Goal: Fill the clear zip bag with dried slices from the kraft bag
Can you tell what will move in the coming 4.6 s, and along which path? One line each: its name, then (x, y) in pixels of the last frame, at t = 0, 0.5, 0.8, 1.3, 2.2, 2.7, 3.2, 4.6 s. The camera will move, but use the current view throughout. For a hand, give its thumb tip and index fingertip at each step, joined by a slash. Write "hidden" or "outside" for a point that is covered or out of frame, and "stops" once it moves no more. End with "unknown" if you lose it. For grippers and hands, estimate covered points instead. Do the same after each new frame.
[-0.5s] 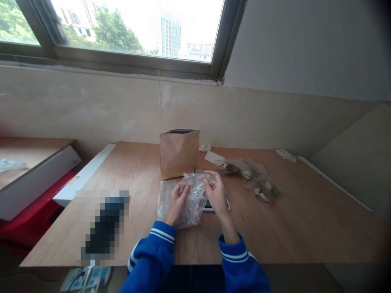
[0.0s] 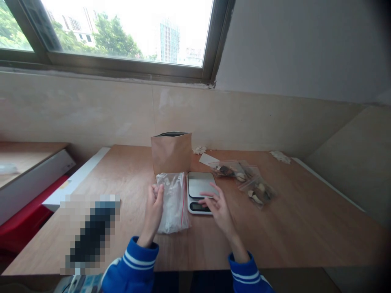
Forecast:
clear zip bag with red seal: (173, 201) (166, 214) stops
clear zip bag with red seal: (258, 191) (260, 191) (266, 196) (214, 222) (172, 228) (173, 227) (173, 227) (188, 208)
handful of pale and dark dried slices: (258, 194) (260, 194) (265, 196) (216, 222) (165, 221) (166, 219) (167, 221) (187, 209)
left hand: (164, 186)/(159, 194) (173, 203)/(173, 190) (177, 210)/(177, 196) (197, 224)/(192, 214) (174, 217)/(180, 219) (176, 219)/(179, 222) (178, 221)/(177, 231) (161, 204)/(169, 206)
right hand: (208, 197)/(211, 185) (256, 201)/(257, 197) (266, 202)/(268, 200) (244, 210)/(242, 202) (182, 222)/(175, 222) (179, 226)/(177, 223) (182, 223)/(179, 226) (211, 193)/(209, 194)

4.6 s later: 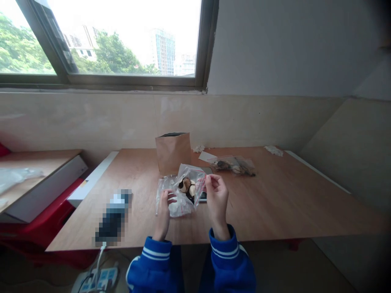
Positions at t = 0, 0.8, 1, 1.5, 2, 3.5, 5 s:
clear zip bag with red seal: (189, 186) (175, 175) (176, 176) (180, 180) (176, 180) (169, 176) (174, 183)
handful of pale and dark dried slices: (188, 188) (174, 180) (175, 180) (178, 181) (175, 176) (176, 128) hidden
left hand: (167, 189)/(174, 192) (167, 173)/(175, 171) (168, 174)/(173, 171) (172, 175)/(176, 174) (166, 175)/(172, 174) stops
right hand: (206, 175)/(205, 178) (173, 167)/(178, 161) (172, 169)/(178, 166) (173, 177)/(172, 178) (170, 180)/(168, 178) (171, 128)/(173, 129) (172, 195)/(175, 191)

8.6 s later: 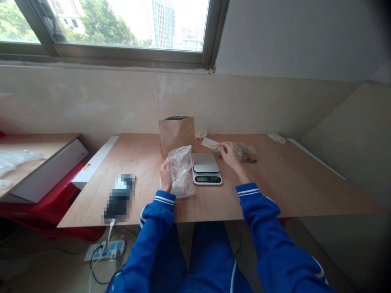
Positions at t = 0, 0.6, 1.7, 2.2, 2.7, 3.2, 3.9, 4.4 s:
clear zip bag with red seal: (181, 167) (182, 180) stops
clear zip bag with red seal: (242, 151) (242, 153) (209, 189) (193, 182) (191, 174) (193, 171) (200, 173) (206, 158)
handful of brown dried slices: hidden hidden (208, 194) hidden hidden hidden hidden (203, 162)
left hand: (168, 156)/(175, 160) (168, 175)/(162, 163) (201, 179)/(198, 174) (193, 175)/(192, 181) (197, 176)/(196, 182) (200, 174)/(197, 183) (204, 177)/(200, 186) (183, 157)/(190, 161)
right hand: (221, 147)/(216, 145) (239, 160)/(239, 154) (228, 175)/(224, 176) (197, 180)/(195, 178) (201, 180)/(194, 182) (202, 180)/(196, 182) (204, 180)/(203, 184) (223, 151)/(223, 156)

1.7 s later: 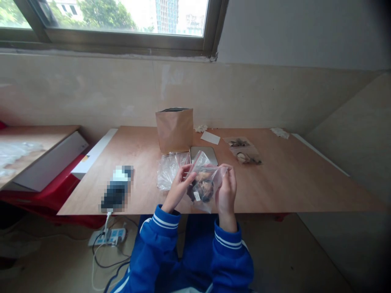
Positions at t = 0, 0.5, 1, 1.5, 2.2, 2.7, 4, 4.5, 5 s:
clear zip bag with red seal: (203, 182) (187, 175) (185, 167) (187, 164) (194, 166) (201, 151) hidden (177, 157) (178, 156)
handful of brown dried slices: (202, 187) hidden hidden hidden hidden (199, 156) (176, 157) (177, 157) (179, 151)
left hand: (196, 173)/(194, 168) (188, 169)/(187, 174) (192, 170)/(191, 176) (195, 168)/(192, 176) (198, 171)/(195, 179) (179, 150)/(186, 155) unknown
right hand: (223, 169)/(220, 169) (192, 173)/(190, 171) (195, 173)/(189, 175) (197, 173)/(191, 175) (199, 173)/(198, 177) (219, 145)/(220, 149) (173, 160)/(170, 159) (172, 163)/(170, 156) (173, 153)/(172, 150)

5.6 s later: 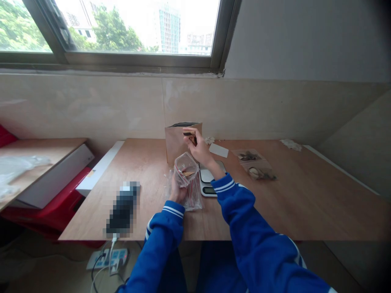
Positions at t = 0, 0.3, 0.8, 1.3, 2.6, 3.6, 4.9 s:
clear zip bag with red seal: (186, 169) (185, 169) (185, 170) (186, 169) (188, 175) (190, 179) (185, 182)
handful of brown dried slices: (191, 137) (180, 114) (179, 126) (185, 124) hidden hidden hidden
clump of dark dried slices: (188, 173) (187, 173) (186, 173) (187, 173) (186, 177) stops
left hand: (180, 169)/(185, 169) (178, 169)/(185, 169) (179, 169)/(184, 170) (179, 169)/(183, 170) (179, 168)/(183, 169) (179, 169)/(184, 172) (175, 172)/(178, 177)
right hand: (184, 136)/(183, 130) (177, 116)/(173, 111) (177, 126)/(174, 125) (180, 122)/(180, 125) (184, 174)/(179, 171) (184, 192)/(181, 183) (176, 181)/(180, 179)

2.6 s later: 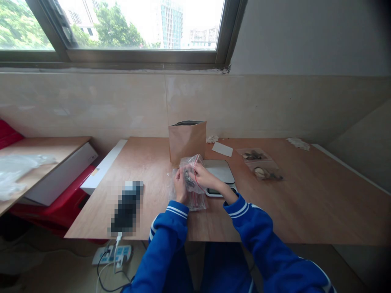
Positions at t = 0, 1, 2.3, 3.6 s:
clear zip bag with red seal: (192, 174) (193, 179) (188, 181) hidden
clump of dark dried slices: (190, 177) (192, 181) (192, 179) (197, 118)
left hand: (183, 168)/(187, 169) (183, 169)/(187, 171) (178, 171)/(181, 176) unknown
right hand: (188, 174)/(182, 171) (188, 192)/(184, 183) (180, 181)/(183, 179) (193, 118)/(194, 116)

